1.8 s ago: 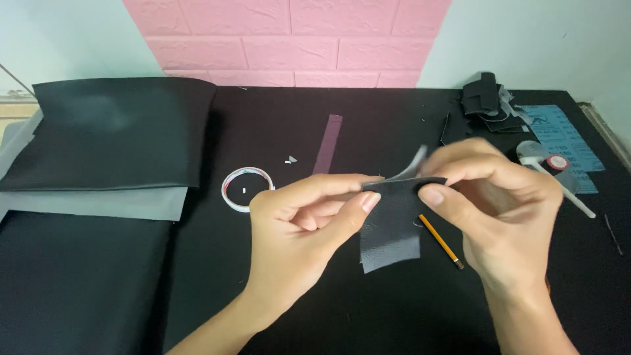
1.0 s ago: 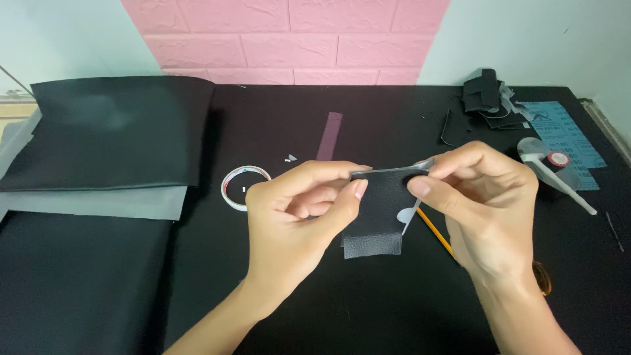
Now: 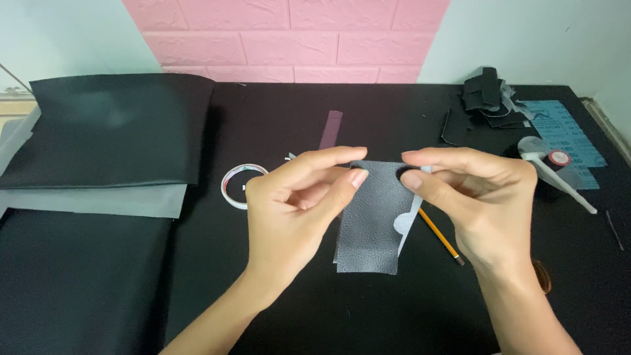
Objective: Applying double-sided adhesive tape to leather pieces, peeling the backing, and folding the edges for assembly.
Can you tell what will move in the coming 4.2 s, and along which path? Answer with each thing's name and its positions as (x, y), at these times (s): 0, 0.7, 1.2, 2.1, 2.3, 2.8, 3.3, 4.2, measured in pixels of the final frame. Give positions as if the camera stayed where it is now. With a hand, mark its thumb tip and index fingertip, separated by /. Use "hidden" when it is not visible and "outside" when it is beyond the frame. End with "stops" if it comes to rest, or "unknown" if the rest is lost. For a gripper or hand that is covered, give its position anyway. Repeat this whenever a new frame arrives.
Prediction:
black and grey leather card holder pieces: (377, 214) (367, 199) (366, 197) (365, 177) (353, 186) (352, 187) (370, 162) (378, 160)
left hand: (360, 180)/(361, 154) (344, 159)/(353, 147) (361, 174)/(358, 167) (355, 174)/(339, 144) (365, 180)/(353, 156) (368, 181)/(350, 141) (374, 196)/(367, 178) (381, 210)/(367, 175)
right hand: (404, 176)/(413, 154) (395, 168)/(401, 150) (393, 164)/(397, 144) (407, 162)/(410, 128) (384, 197)/(382, 159) (380, 183)/(386, 168) (393, 158)/(401, 164) (417, 141)/(416, 139)

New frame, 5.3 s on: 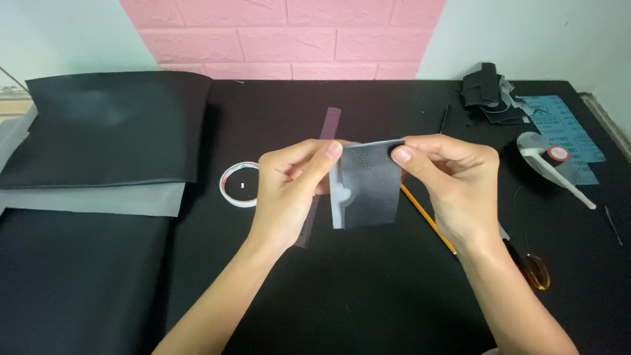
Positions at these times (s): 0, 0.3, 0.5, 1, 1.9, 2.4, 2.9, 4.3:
black and grey leather card holder pieces: (367, 184) (366, 183) (363, 188) (357, 191) (361, 184) (360, 191) (357, 195) (350, 195)
left hand: (336, 147)/(356, 144) (334, 145)/(357, 152) (332, 145)/(351, 156) (332, 146)/(351, 156) (369, 174)/(362, 133) (364, 167)/(361, 144) (359, 164)/(356, 146) (353, 155)/(355, 145)
right hand: (397, 152)/(394, 145) (395, 152)/(404, 133) (392, 155)/(401, 140) (384, 157)/(392, 152) (399, 148)/(402, 148) (394, 155)/(398, 153) (388, 157)/(391, 137) (365, 173)/(361, 163)

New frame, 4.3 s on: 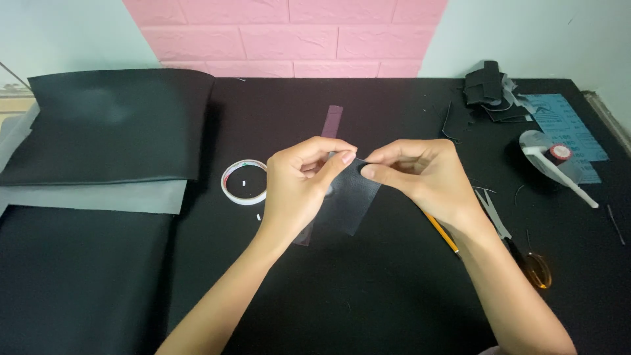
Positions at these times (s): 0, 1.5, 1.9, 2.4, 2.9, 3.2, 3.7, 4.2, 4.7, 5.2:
black and grey leather card holder pieces: (351, 193) (375, 184) (377, 184) (379, 183) (368, 187) (348, 201) (353, 233) (356, 244) stops
left hand: (354, 153)/(356, 143) (355, 158)/(362, 147) (362, 166)/(370, 155) (369, 174)/(374, 156) (351, 152)/(353, 147) (352, 156)/(351, 157) (346, 252)/(341, 218) (336, 261)/(344, 227) (336, 259)/(339, 230) (341, 256)/(338, 236)
right hand: (366, 171)/(362, 161) (394, 154)/(391, 154) (395, 158)/(389, 156) (394, 160)/(392, 157) (387, 157)/(389, 134) (372, 180)/(368, 166) (377, 219)/(361, 202) (378, 253)/(374, 234) (379, 261)/(381, 251) (374, 255)/(375, 246)

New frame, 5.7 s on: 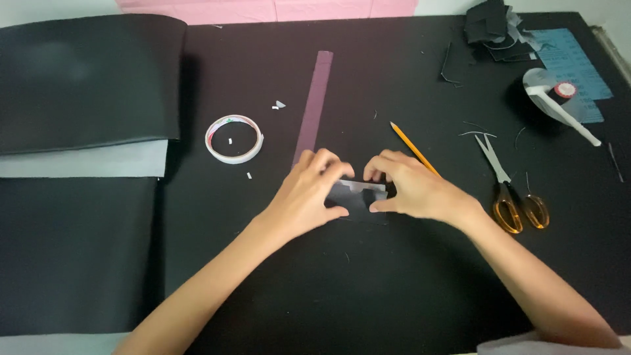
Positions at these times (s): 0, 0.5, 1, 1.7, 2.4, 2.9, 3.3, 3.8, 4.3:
left hand: (342, 212)/(347, 179) (347, 247)/(346, 222) (351, 250)/(355, 214) (353, 245)/(352, 212) (359, 245)/(362, 211) (370, 255)/(375, 217) (378, 263)/(386, 220) (379, 266)/(387, 219) (388, 273)/(387, 218)
right hand: (375, 208)/(368, 187) (380, 238)/(380, 226) (385, 240)/(381, 224) (363, 187)/(364, 191) (370, 199)/(361, 188) (379, 188)/(367, 187) (399, 198)/(382, 192) (397, 195)/(370, 184) (395, 193)/(373, 183)

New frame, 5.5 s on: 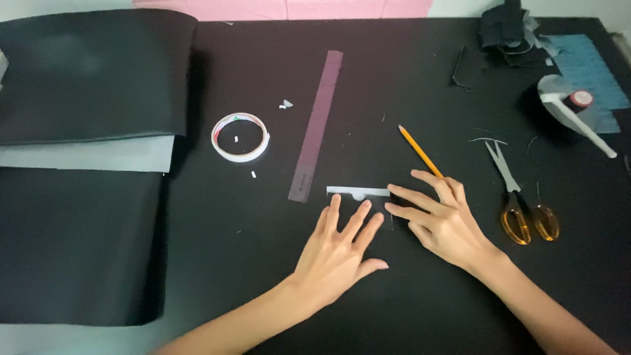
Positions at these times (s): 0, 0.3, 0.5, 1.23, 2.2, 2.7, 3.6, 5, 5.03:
black and grey leather card holder pieces: (359, 208) (360, 207) (359, 208) (360, 212) (371, 88) (372, 83) (392, 99) (400, 58) (397, 64)
left hand: (386, 265)/(379, 215) (345, 233)/(328, 199) (331, 211)/(319, 182) (338, 230)/(339, 192) (342, 68)/(339, 72) (353, 78)/(353, 82) (370, 115)/(359, 65) (380, 110)/(386, 64) (374, 106)/(383, 63)
right hand: (408, 212)/(387, 207) (412, 213)/(389, 207) (397, 213)/(386, 190) (379, 233)/(377, 191) (399, 101)/(394, 100) (407, 89)/(396, 97) (425, 92)/(423, 85) (391, 119)/(398, 73) (382, 127)/(393, 75)

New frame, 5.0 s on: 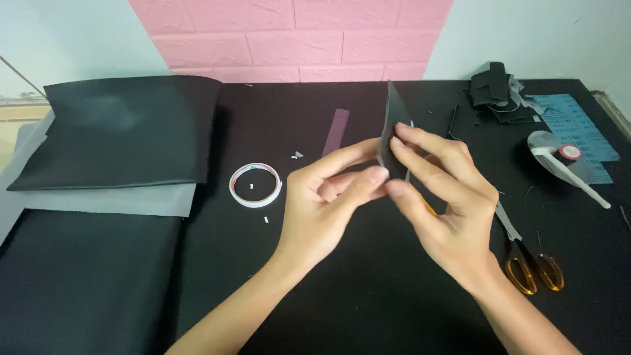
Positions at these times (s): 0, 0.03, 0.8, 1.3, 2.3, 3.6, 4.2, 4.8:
black and grey leather card holder pieces: (395, 136) (393, 140) (397, 164) (399, 181) (408, 191) (379, 215) (381, 201) (379, 211)
left hand: (380, 178)/(384, 140) (376, 174)/(382, 138) (401, 208)/(391, 142) (398, 202)/(391, 145) (370, 178)/(376, 158) (376, 173)/(377, 177) (373, 179)/(371, 170) (382, 182)/(380, 181)
right hand: (391, 182)/(395, 146) (383, 188)/(391, 148) (398, 184)/(406, 157) (417, 173)/(411, 174) (434, 164)/(432, 152) (397, 182)/(395, 169) (395, 181)/(396, 163) (399, 183)/(396, 175)

